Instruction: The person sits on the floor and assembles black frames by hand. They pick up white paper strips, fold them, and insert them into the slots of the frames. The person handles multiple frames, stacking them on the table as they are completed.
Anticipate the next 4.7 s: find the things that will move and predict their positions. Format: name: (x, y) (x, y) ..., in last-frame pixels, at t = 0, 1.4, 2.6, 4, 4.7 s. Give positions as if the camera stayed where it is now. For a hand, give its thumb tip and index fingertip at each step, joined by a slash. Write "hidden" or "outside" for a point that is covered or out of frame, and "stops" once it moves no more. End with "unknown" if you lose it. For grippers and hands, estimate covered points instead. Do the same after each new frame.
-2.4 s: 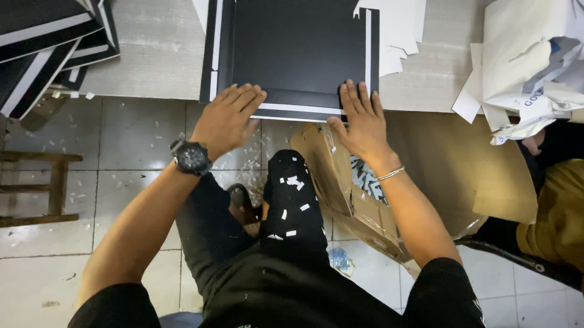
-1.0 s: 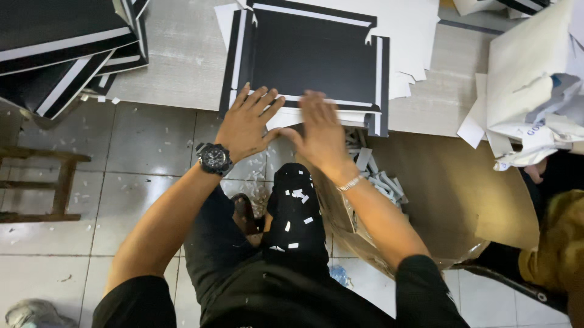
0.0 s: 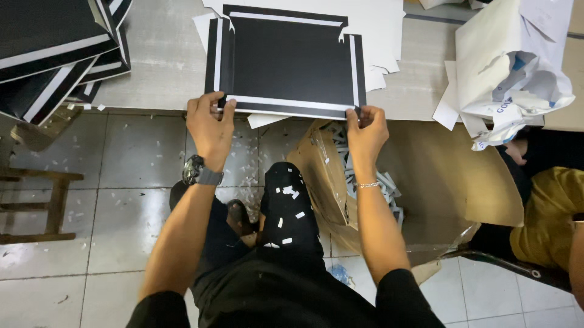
black and white cardboard box blank: (288, 62) (311, 64) (292, 46) stops
left hand: (231, 100)/(221, 94) (250, 88)/(239, 59) (271, 94)/(278, 77) (273, 96)/(277, 88) (274, 97)/(276, 97)
right hand: (349, 110)/(363, 109) (359, 141)/(353, 121) (289, 112)/(294, 67) (300, 102)/(305, 95) (313, 96)/(318, 101)

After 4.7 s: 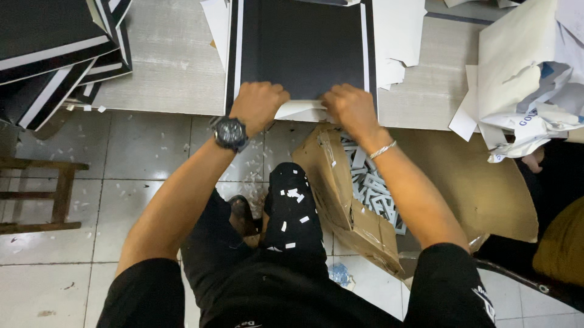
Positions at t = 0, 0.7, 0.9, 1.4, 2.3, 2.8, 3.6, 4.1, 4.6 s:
black and white cardboard box blank: (302, 49) (304, 52) (304, 53) (304, 52) (300, 55) (300, 53) (300, 60) (306, 78) (303, 63)
left hand: (280, 101)/(282, 101) (276, 129)/(284, 105) (273, 121)/(285, 103) (281, 118)/(284, 104) (279, 111)/(286, 100) (279, 133)/(281, 109) (291, 112)/(305, 100) (229, 80)/(230, 35) (257, 105)/(259, 107)
right hand: (322, 101)/(327, 107) (266, 134)/(283, 93) (308, 129)/(327, 93) (320, 129)/(339, 91) (314, 110)/(311, 102) (268, 126)/(277, 94) (404, 103)/(418, 89) (354, 133)/(353, 110) (343, 116)/(345, 113)

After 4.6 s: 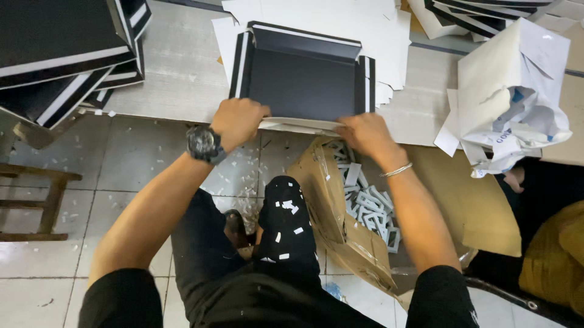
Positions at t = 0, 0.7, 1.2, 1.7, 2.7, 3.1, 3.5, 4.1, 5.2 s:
left hand: (259, 118)/(260, 120) (269, 106)/(275, 88) (269, 107)/(274, 86) (274, 116)/(273, 98) (277, 113)/(275, 111) (270, 110)/(270, 110) (274, 113)/(273, 115) (266, 135)/(281, 116) (276, 110)/(274, 108)
right hand: (338, 130)/(341, 128) (336, 118)/(319, 89) (310, 140)/(321, 111) (320, 115)/(328, 80) (314, 117)/(316, 114) (331, 119)/(333, 112) (329, 124)/(330, 119) (293, 150)/(311, 118) (320, 132)/(320, 112)

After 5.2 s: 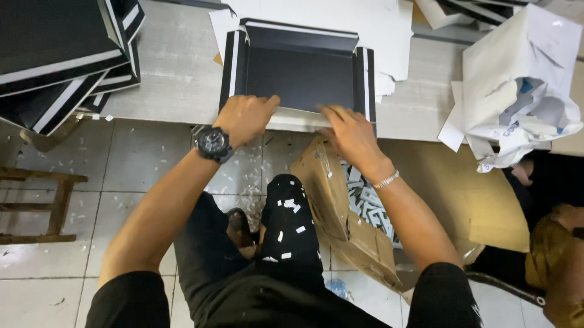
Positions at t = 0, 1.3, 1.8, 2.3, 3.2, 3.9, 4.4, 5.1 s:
black and white cardboard box blank: (299, 77) (299, 78) (301, 78) (302, 82) (301, 97) (258, 149) (275, 191) (290, 210)
left hand: (273, 109)/(271, 107) (280, 138)/(278, 107) (280, 138)/(277, 108) (247, 113)/(243, 112) (244, 138)/(231, 135) (306, 182)/(321, 166) (308, 174)/(316, 156) (316, 193)/(323, 176)
right hand: (318, 130)/(317, 109) (283, 136)/(301, 108) (332, 126)/(334, 108) (362, 120)/(367, 116) (355, 147)/(355, 150) (371, 164)/(370, 158) (332, 172)/(333, 168) (331, 174)/(334, 177)

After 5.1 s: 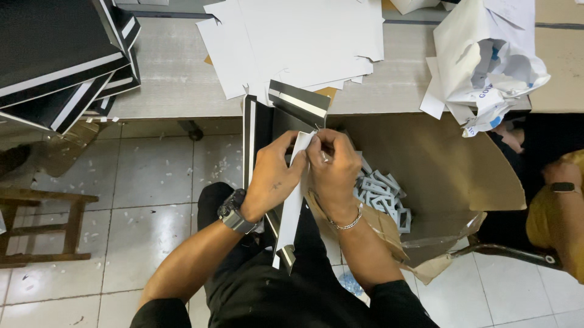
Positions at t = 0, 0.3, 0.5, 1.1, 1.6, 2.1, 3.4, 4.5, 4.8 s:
black and white cardboard box blank: (283, 171) (282, 173) (265, 181) (244, 196) (255, 201) (260, 197) (257, 196) (263, 173) (246, 182)
left hand: (303, 149)/(308, 135) (301, 154)/(299, 138) (265, 156)/(264, 140) (255, 169)/(265, 163) (266, 201)/(269, 185) (272, 205)/(271, 190) (273, 196)/(269, 194) (224, 146)/(227, 125) (258, 169)/(252, 157)
right hand: (317, 135)/(320, 138) (321, 140)/(320, 142) (354, 138)/(348, 147) (277, 176)/(281, 170) (282, 206)/(283, 199) (284, 210)/(283, 204) (289, 172)/(285, 168) (283, 142)/(279, 128) (281, 135)/(294, 124)

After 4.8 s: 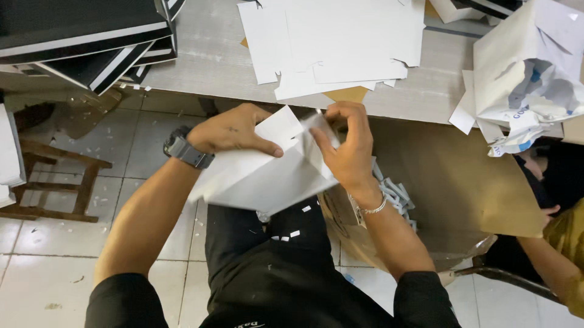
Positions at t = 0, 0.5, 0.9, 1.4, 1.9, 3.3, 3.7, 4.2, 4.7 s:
black and white cardboard box blank: (272, 166) (265, 166) (271, 170) (279, 145) (290, 169) (306, 154) (308, 144) (314, 140) (282, 174)
left hand: (285, 155)/(279, 142) (285, 155)/(278, 149) (280, 160)/(278, 157) (268, 147)/(272, 141) (274, 188)/(273, 176) (293, 175)/(287, 169) (268, 149)/(255, 139) (256, 157)/(242, 138) (300, 149)/(292, 144)
right hand: (315, 124)/(330, 114) (294, 151)/(294, 145) (296, 155)/(300, 156) (313, 139)/(335, 115) (292, 162)/(304, 158) (301, 160)/(313, 157) (324, 130)/(335, 111) (375, 120)/(374, 136) (324, 119)/(337, 108)

